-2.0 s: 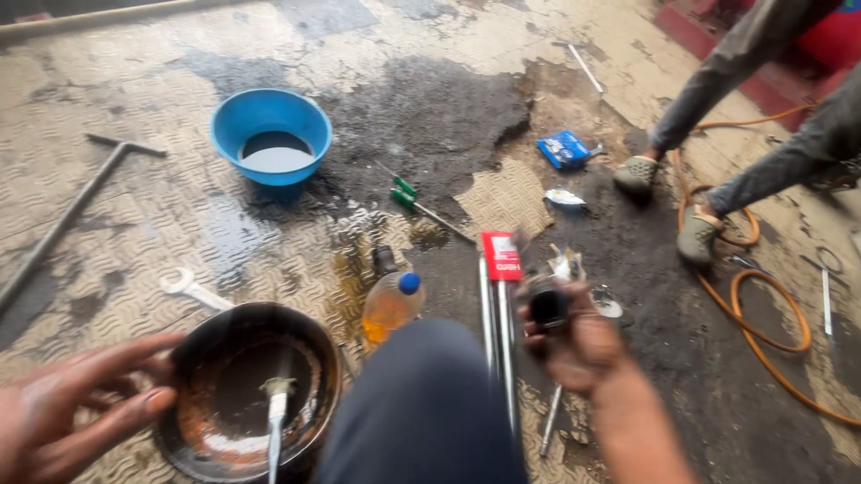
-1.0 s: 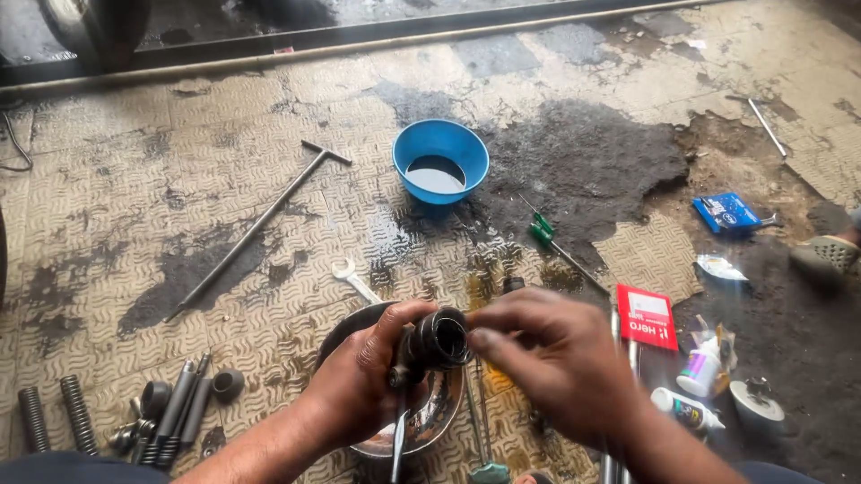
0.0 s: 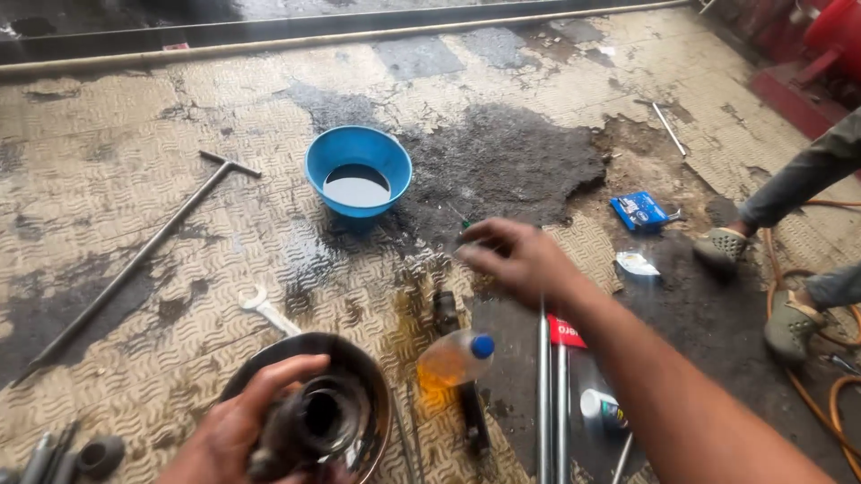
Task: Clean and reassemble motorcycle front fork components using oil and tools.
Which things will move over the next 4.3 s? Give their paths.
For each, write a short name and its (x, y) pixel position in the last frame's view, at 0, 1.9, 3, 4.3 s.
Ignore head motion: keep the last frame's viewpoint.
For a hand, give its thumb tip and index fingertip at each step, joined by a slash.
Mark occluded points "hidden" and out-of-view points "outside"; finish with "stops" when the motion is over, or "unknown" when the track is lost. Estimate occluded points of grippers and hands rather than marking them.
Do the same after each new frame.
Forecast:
black fork outer tube: (309, 425) (305, 424) (319, 462) (322, 418)
small green-handled screwdriver: (465, 225) (522, 235) (411, 430) (399, 431)
left hand: (324, 457)/(324, 361) (316, 453)/(319, 398) outside/(346, 430) (325, 455)/(337, 382)
right hand: (467, 260)/(467, 246) (509, 287)/(492, 273) (372, 470)/(368, 446) (393, 460)/(389, 437)

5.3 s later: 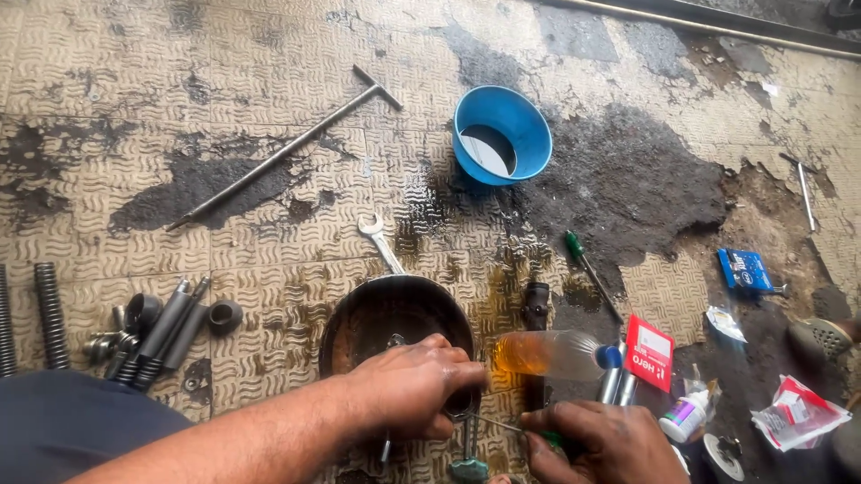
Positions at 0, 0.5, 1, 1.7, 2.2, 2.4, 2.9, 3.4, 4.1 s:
black fork outer tube: (457, 399) (460, 374) (458, 341) (465, 335) (461, 335) (455, 339) (446, 324) (436, 315) (411, 285)
small green-handled screwdriver: (531, 434) (517, 416) (503, 399) (480, 370) (514, 356) (521, 353) (540, 346) hidden hidden
thin wire retaining clip: hidden hidden hidden hidden hidden hidden (481, 331) (471, 363) hidden
left hand: (443, 436)/(483, 384) (453, 412)/(482, 367) (471, 384)/(476, 325) (481, 363)/(476, 309) (479, 375)/(476, 311) (475, 380)/(471, 319) (465, 373)/(463, 318) (459, 353)/(447, 301) (432, 244)/(394, 249)
right hand: (534, 450)/(530, 431) (506, 442)/(515, 429) (510, 421)/(516, 405) (481, 380)/(480, 366) (490, 363)/(472, 344) (470, 365)/(457, 353) (497, 356)/(489, 359) (476, 361)/(479, 342) (788, 318)/(776, 312)

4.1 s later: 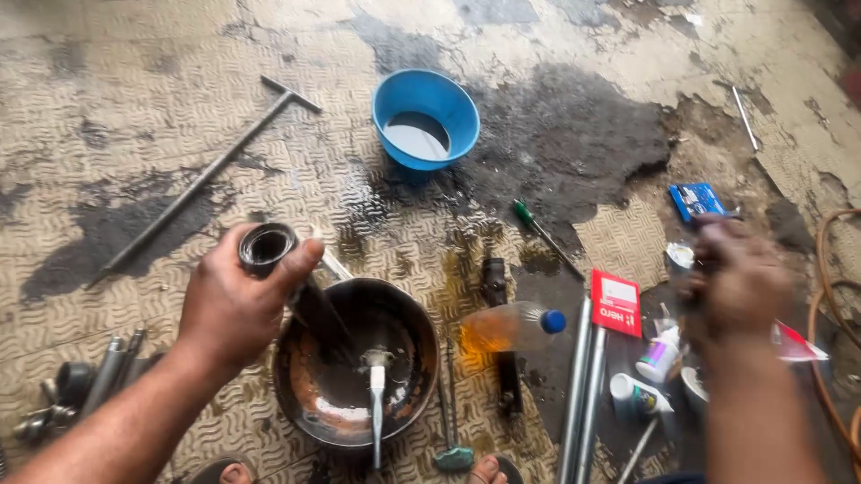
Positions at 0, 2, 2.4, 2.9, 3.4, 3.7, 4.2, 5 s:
black fork outer tube: (301, 293) (240, 407) stops
black fork outer tube: (502, 339) (410, 309) (418, 387) (406, 383) (391, 395) (380, 388) (433, 375) (436, 378)
left hand: (313, 246)/(286, 259) (354, 191)/(392, 206) (459, 424)/(443, 364) (451, 428)/(464, 384) (429, 457)/(463, 411) (435, 449)/(460, 416) (467, 431)/(456, 366) (483, 445)/(465, 364)
right hand: (694, 238)/(684, 235) (442, 374)/(447, 347) (505, 378)/(492, 350) (533, 426)/(519, 405) (515, 466)/(518, 436) (516, 466)/(512, 435) (514, 409)/(506, 386) (479, 402)/(461, 368)

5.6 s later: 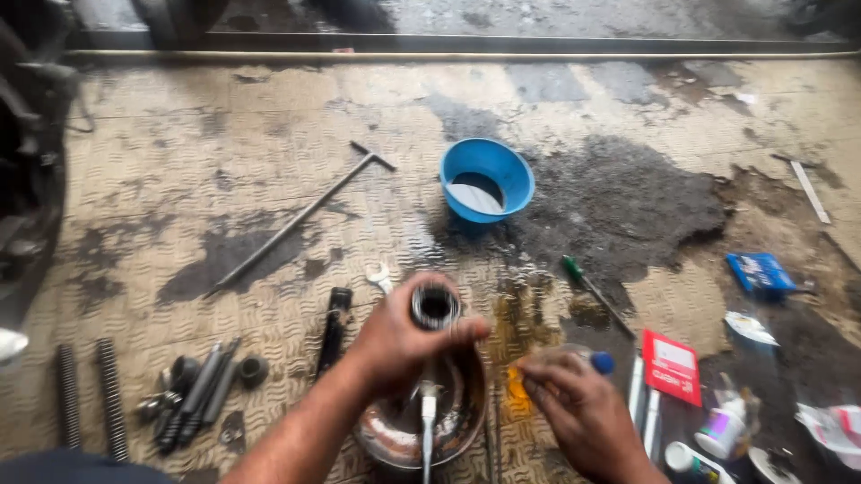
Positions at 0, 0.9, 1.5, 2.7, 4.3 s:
black fork outer tube: (432, 312) (417, 286) (443, 333) (452, 324) (434, 383)
small green-handled screwdriver: hidden (473, 391) hidden (592, 418) hidden
long green-handled screwdriver: (597, 296) (597, 296) (597, 296) (597, 296) (594, 277)
dark round metal pan: (420, 401) (420, 401) (420, 401) (441, 303) (411, 273)
left hand: (480, 337)/(454, 305) (470, 291)/(442, 274) (470, 364)/(463, 330) (495, 359)/(476, 329) (449, 386)/(448, 379)
right hand: (528, 385)/(520, 362) (490, 404)/(493, 392) (559, 449)/(553, 445) (476, 358)/(480, 345) (601, 286)/(606, 284)

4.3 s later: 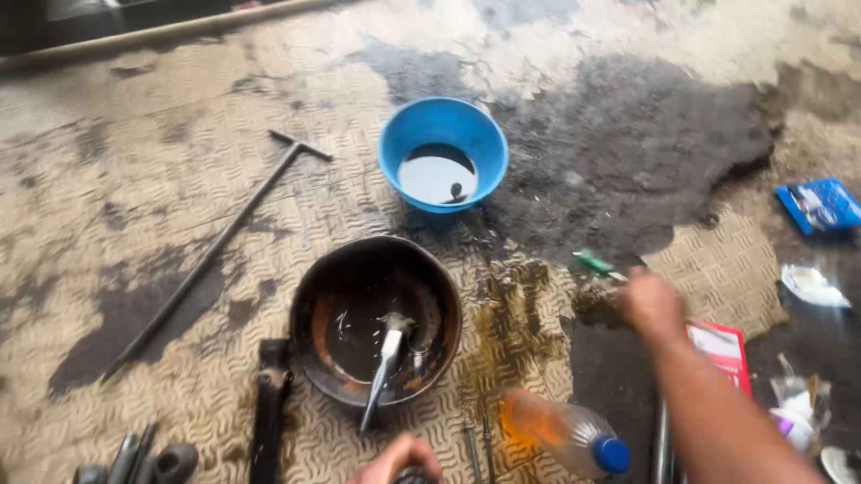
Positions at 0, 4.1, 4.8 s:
black fork outer tube: (414, 476) outside outside
long green-handled screwdriver: (622, 278) hidden outside
left hand: (433, 483)/(434, 463) outside outside

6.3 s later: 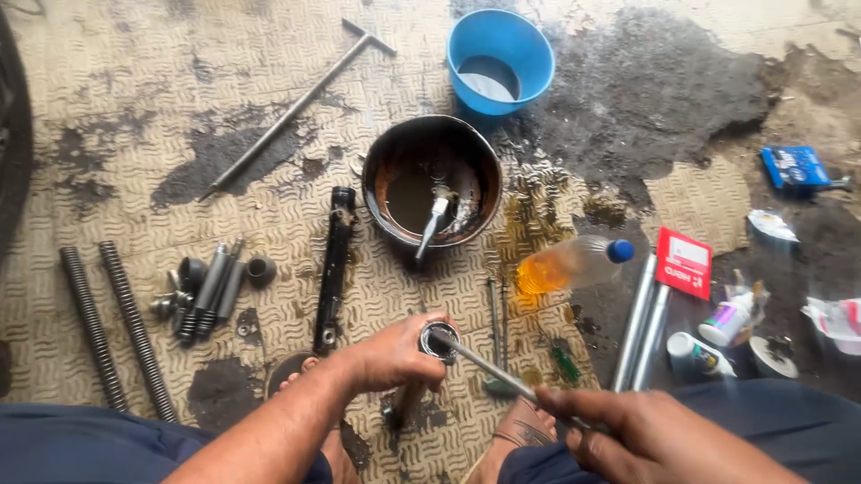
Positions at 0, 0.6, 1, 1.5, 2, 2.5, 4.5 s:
black fork outer tube: (420, 366) (398, 352) (395, 307) (409, 271) (420, 287) (414, 287) (413, 277)
long green-handled screwdriver: (527, 391) (478, 386) (478, 377) (478, 366) (445, 307) (441, 333) (450, 354)
left hand: (438, 380)/(454, 348) (425, 364)/(435, 333) (403, 326)/(412, 307) (432, 280)/(423, 263) (443, 300)/(435, 281) (431, 300)/(425, 277) (437, 277)/(400, 265)
right hand: (567, 434)/(537, 398) (511, 431)/(504, 396) unknown

